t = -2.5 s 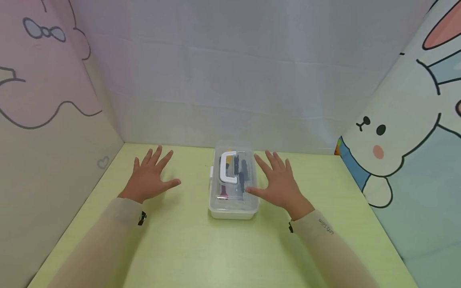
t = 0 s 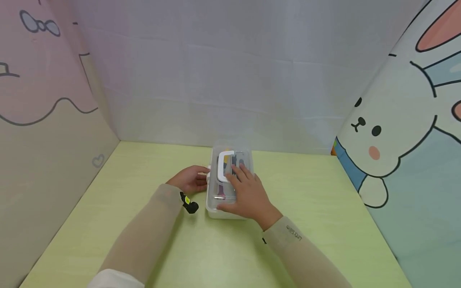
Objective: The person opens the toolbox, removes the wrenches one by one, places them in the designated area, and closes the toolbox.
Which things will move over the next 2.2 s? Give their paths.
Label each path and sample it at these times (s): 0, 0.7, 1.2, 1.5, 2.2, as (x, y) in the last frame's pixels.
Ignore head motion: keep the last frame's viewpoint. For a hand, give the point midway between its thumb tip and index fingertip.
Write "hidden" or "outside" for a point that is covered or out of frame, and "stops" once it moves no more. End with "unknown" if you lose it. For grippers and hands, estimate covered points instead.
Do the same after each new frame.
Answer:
left hand: (210, 171) (210, 174) (211, 171) (210, 164) (205, 164)

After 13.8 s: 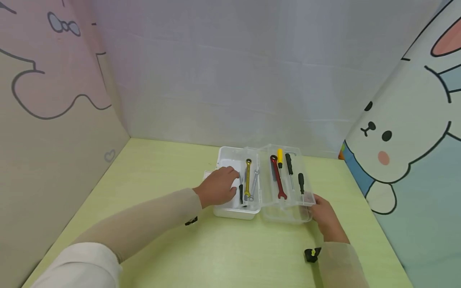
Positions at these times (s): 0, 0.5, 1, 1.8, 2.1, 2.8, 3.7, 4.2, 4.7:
left hand: (235, 183) (253, 184) (277, 182) (279, 185) (279, 189) (282, 192) (280, 185) (279, 179) (284, 177)

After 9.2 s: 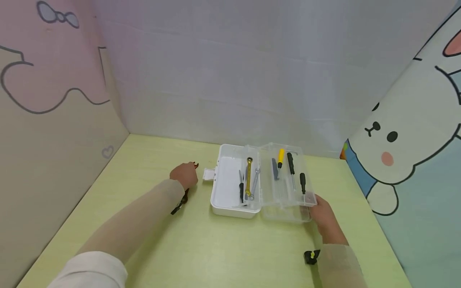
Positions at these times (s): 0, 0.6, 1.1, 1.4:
left hand: (191, 174) (190, 175) (194, 163) (208, 160)

